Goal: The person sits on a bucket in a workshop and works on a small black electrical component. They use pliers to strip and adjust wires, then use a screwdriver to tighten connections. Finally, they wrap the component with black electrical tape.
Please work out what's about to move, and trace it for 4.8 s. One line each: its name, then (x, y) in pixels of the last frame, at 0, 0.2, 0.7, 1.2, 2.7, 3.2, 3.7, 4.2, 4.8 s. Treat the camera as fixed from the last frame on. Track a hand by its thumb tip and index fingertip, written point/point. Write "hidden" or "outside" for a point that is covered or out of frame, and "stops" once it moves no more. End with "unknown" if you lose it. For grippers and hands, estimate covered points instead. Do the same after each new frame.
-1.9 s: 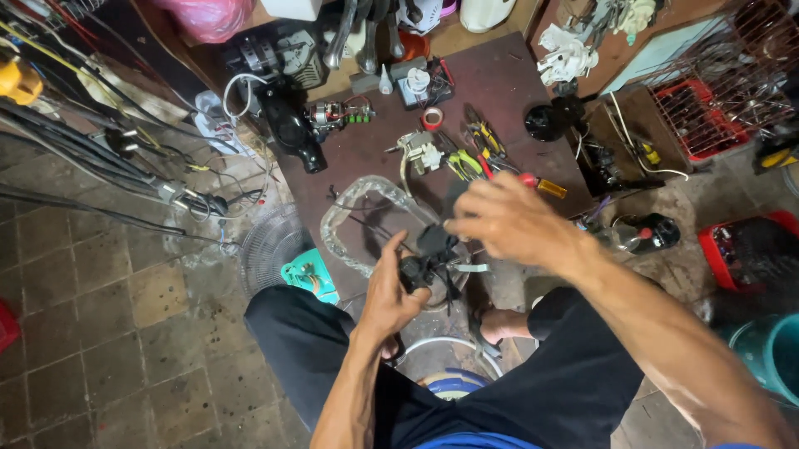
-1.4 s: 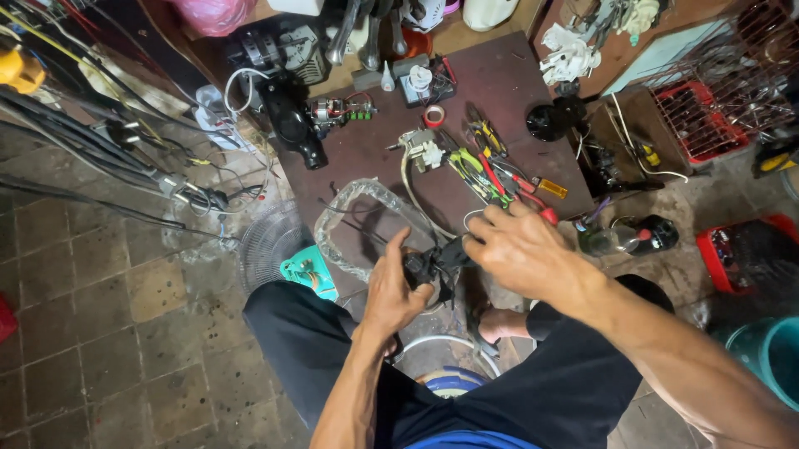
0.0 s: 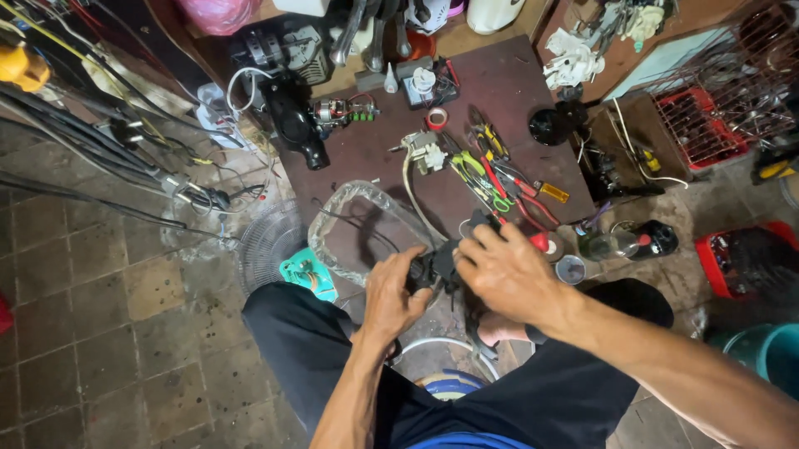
black cloth: (454, 257) (451, 262) (453, 255) (455, 246) (491, 257) (471, 265) (467, 275) (467, 279) (459, 272)
red-handled screwdriver: (537, 242) (539, 259) (527, 244) (564, 227) hidden hidden (569, 261) (568, 253) (563, 251)
left hand: (427, 291)/(425, 250) (432, 286)/(431, 255) (432, 284)/(429, 253) (414, 285)/(411, 255) (432, 277)/(432, 255) (439, 278)/(440, 256) stops
right hand: (469, 274)/(467, 268) (473, 285)/(467, 276) (461, 263)/(461, 263) (471, 250)/(482, 253) (519, 245)/(522, 268) (497, 269)/(504, 282) (490, 323)/(498, 287) (491, 325)/(492, 284) (477, 275)/(487, 282)

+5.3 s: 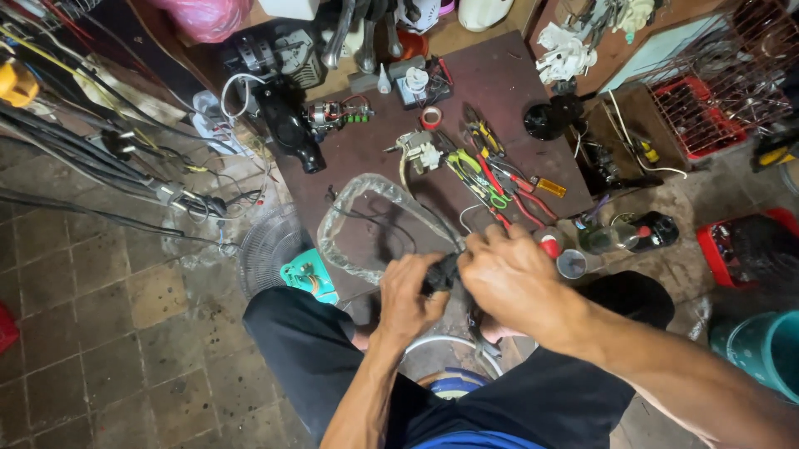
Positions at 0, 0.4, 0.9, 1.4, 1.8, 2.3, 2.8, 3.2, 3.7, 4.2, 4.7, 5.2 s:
black electrical component with wires and plastic-wrapped loop: (437, 276) (441, 270) (433, 274) (420, 263) (373, 248) (386, 258) (388, 259) (375, 264) (368, 273) (389, 297) (319, 284) (363, 305)
black cloth: (454, 269) (460, 262) (470, 269) (490, 254) (498, 266) (503, 301) (523, 254) (506, 249) (486, 225) (455, 215) (427, 247) (440, 211)
red-handled screwdriver: (548, 248) (558, 245) (570, 240) hidden hidden hidden (534, 304) (513, 303) (494, 274) (479, 267) hidden hidden
left hand: (445, 284)/(444, 259) (447, 281)/(446, 256) (438, 281)/(436, 259) (426, 278)/(416, 249) (394, 259)/(373, 230) (404, 264)/(381, 242) (408, 269)/(377, 254) (394, 275)/(386, 267) (383, 285)/(377, 283) (395, 312)/(387, 308) (340, 299)/(336, 290) (379, 325)/(375, 319)
right hand: (470, 274)/(474, 275) (488, 264)/(492, 269) (491, 273)/(497, 279) (513, 255)/(519, 267) (515, 260)/(508, 261) (513, 291)/(507, 292) (533, 249)/(527, 257) (488, 262)/(493, 259) (469, 241)/(472, 243) (438, 232)/(440, 226) (427, 264)/(441, 250) (445, 233)/(455, 223)

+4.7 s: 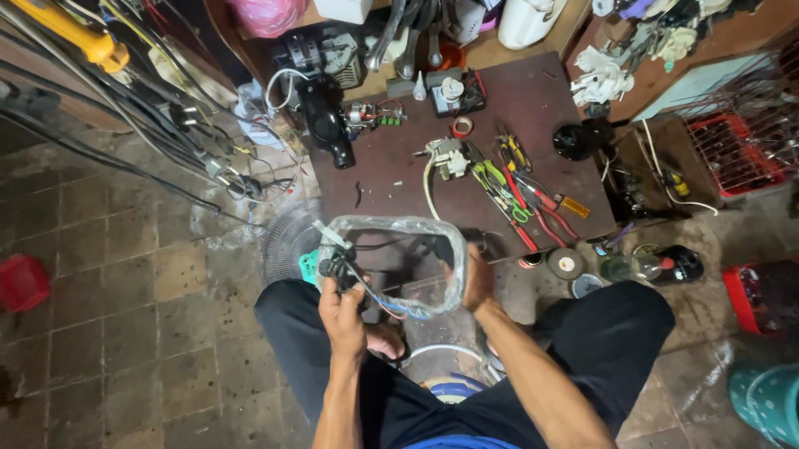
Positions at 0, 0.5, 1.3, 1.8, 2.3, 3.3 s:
black electrical component with wires and plastic-wrapped loop: (340, 267) (379, 291) (370, 291) (423, 312) (355, 309) (356, 280)
black cloth: (444, 248) (461, 216) (460, 243) (448, 263) (460, 267) (483, 360)
left hand: (358, 283)/(354, 274) (392, 313)/(389, 306) (382, 313)/(381, 299) (416, 336)/(412, 327) (358, 332)/(363, 326) (376, 298)/(372, 300)
right hand: (443, 265)/(458, 253) (464, 237)/(474, 228) (450, 255)/(463, 246) (465, 293)/(467, 293) (455, 291)/(463, 306) (503, 349)/(493, 335)

